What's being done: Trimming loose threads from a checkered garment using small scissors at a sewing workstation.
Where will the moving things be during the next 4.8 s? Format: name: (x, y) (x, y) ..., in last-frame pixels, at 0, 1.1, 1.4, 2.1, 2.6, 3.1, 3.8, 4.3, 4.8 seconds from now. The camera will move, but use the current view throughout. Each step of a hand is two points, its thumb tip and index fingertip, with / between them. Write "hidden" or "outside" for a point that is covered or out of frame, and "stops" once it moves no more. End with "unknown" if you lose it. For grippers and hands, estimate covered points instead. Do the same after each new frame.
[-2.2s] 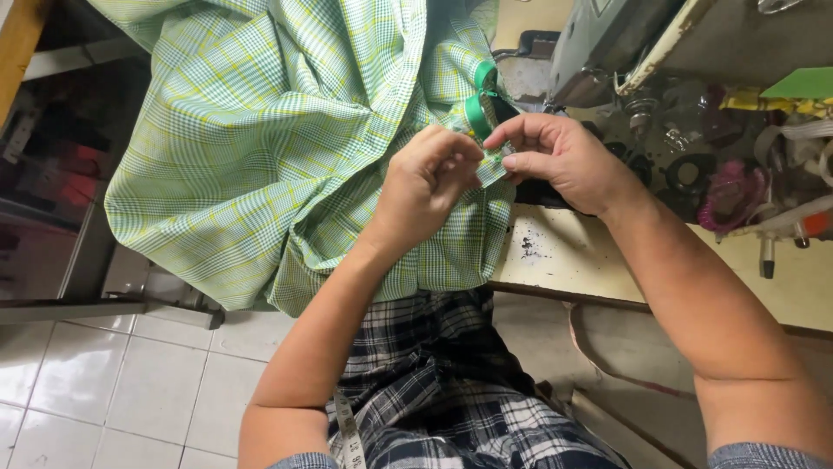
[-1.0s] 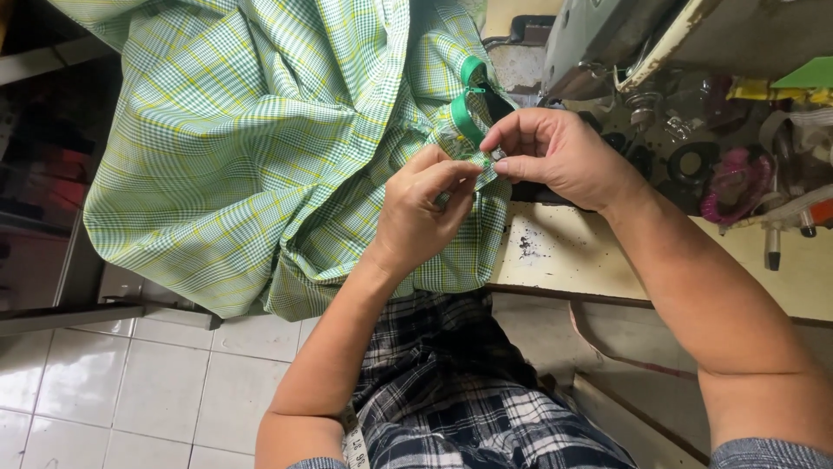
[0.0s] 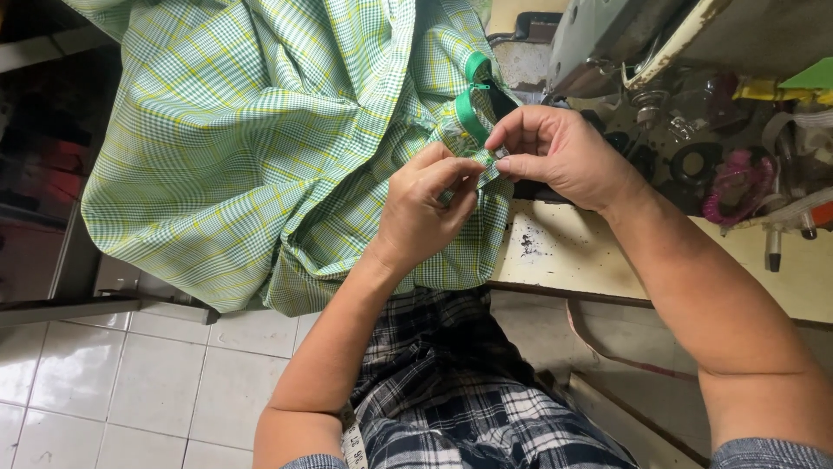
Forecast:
left hand: (473, 181)/(482, 174) (473, 178)/(480, 172) (473, 180)/(481, 173) (472, 181)/(482, 173) (472, 180)/(482, 170) (474, 181)/(479, 168) (473, 181)/(473, 168) (467, 177)/(472, 164) (471, 178)/(456, 172)

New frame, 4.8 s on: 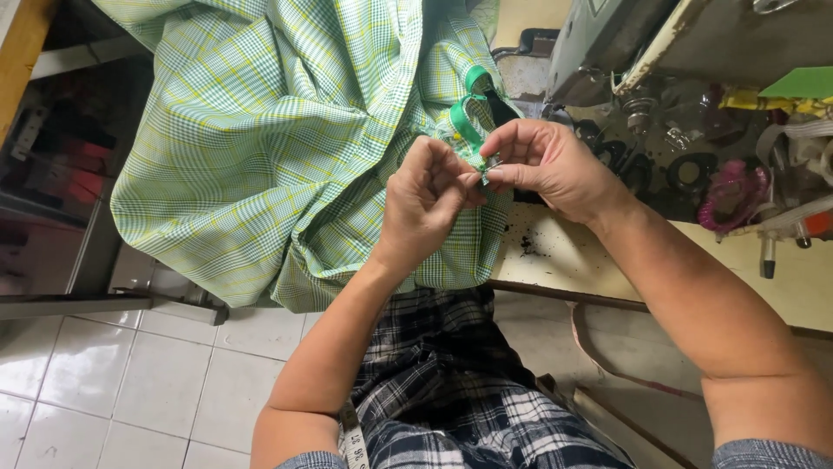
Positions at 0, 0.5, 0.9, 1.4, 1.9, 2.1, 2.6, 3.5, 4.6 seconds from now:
left hand: (474, 177)/(460, 171) (467, 182)/(461, 170) (472, 179)/(460, 176) (496, 161)/(492, 156) (553, 146)/(568, 139) (613, 139)/(608, 136) (675, 169)/(678, 162) (464, 226)/(472, 231) (465, 186)/(473, 175)

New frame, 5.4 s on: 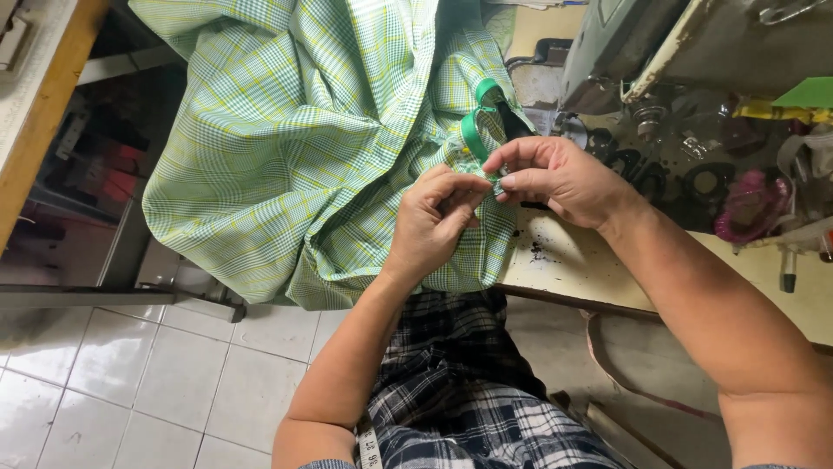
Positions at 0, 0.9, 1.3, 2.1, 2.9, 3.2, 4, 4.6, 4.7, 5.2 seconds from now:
sewing needle with green thread: (495, 184) (498, 174) (495, 166) hidden hidden hidden (493, 179) stops
left hand: (481, 193)/(487, 183) (466, 183)/(460, 170) (487, 175)/(486, 158) (505, 139)/(512, 134) (496, 245)/(510, 246) (486, 288)/(483, 291) (480, 192)/(487, 185) stops
right hand: (503, 185)/(491, 170) (494, 181)/(494, 145) (493, 177)/(501, 137) (494, 171)/(496, 171) (505, 174)/(491, 172) (494, 179)/(491, 170) (503, 175)/(497, 158) (501, 178)/(496, 162) stops

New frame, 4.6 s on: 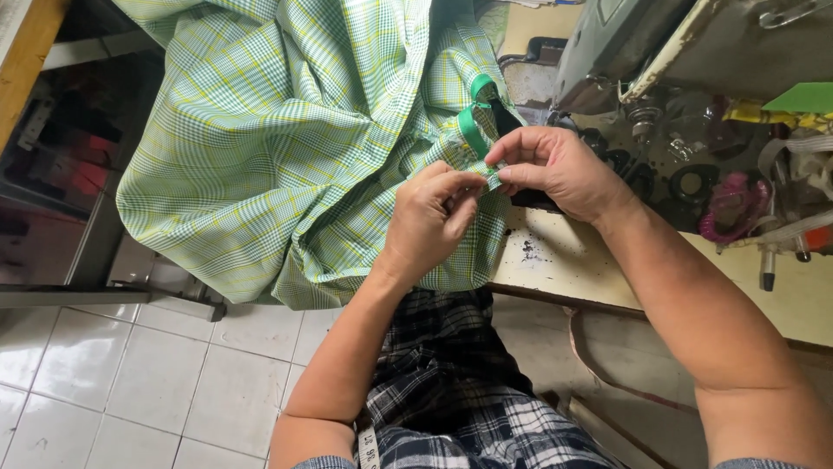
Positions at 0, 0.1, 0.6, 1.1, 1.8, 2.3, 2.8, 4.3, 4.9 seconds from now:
sewing needle with green thread: (489, 179) (489, 178) (490, 178) (489, 181) (490, 182) (486, 182) (490, 178) hidden (514, 318)
left hand: (474, 192)/(483, 183) (474, 192)/(483, 183) (476, 193)/(485, 186) (472, 196)/(485, 186) (471, 195)/(483, 184) (471, 191)/(478, 185) (474, 200)/(464, 182) (563, 214)/(580, 209) (533, 382)/(541, 379)

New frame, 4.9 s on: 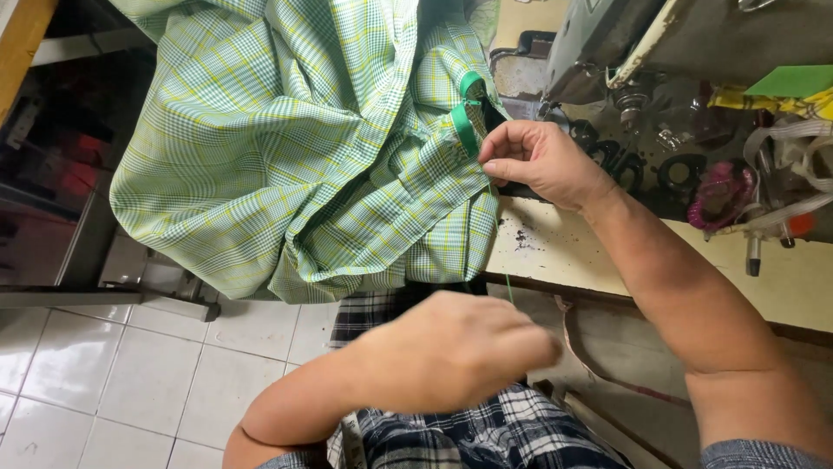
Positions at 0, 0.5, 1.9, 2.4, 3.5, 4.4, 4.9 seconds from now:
sewing needle with green thread: (512, 297) hidden (481, 172) (481, 170) (481, 168) (485, 163) (493, 157)
left hand: (531, 359)/(538, 356) (495, 285)/(533, 266) (465, 178)/(476, 177) (466, 178)/(473, 175) (466, 176)/(471, 175) (463, 177)/(450, 185) (486, 163)/(484, 142)

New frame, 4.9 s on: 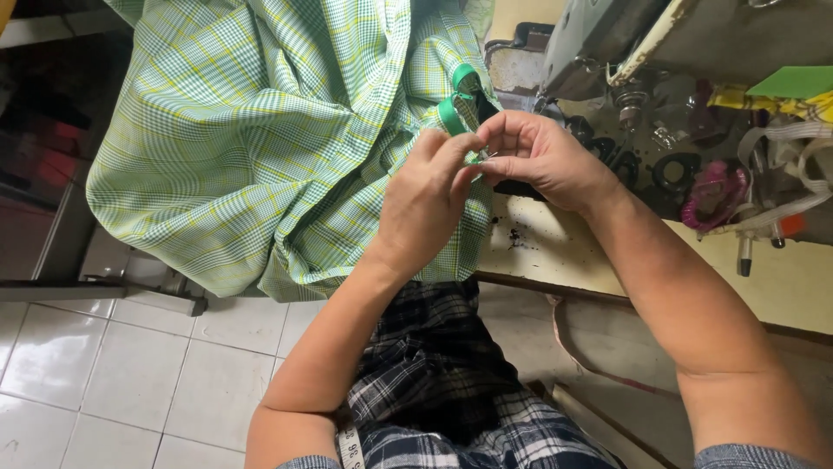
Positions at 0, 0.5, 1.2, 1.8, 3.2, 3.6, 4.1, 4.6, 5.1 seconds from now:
green checkered garment: (297, 141) (303, 140) (297, 139) (249, 136) (311, 115) (319, 112) (299, 117) (320, 109) (300, 129)
black-handled scissors: (618, 154) (618, 154) (618, 154) (618, 154) (618, 154) (625, 167) (615, 171) (550, 206) (438, 224)
sewing needle with green thread: (488, 155) hidden hidden (464, 179) hidden hidden hidden hidden hidden
left hand: (482, 163)/(480, 141) (509, 152)/(501, 150) (461, 142)/(463, 138) (404, 140)/(390, 134) (552, 291)/(542, 280) (600, 162)/(604, 161) (602, 139)/(603, 142) (503, 243)/(540, 175) (436, 242)/(428, 250)
right hand: (481, 166)/(475, 146) (472, 165)/(471, 148) (482, 166)/(473, 161) (469, 172)/(476, 164) (472, 168)/(474, 169) (536, 194)/(524, 189) (555, 181)/(548, 176) (518, 178)/(517, 173) (501, 179)/(504, 177)

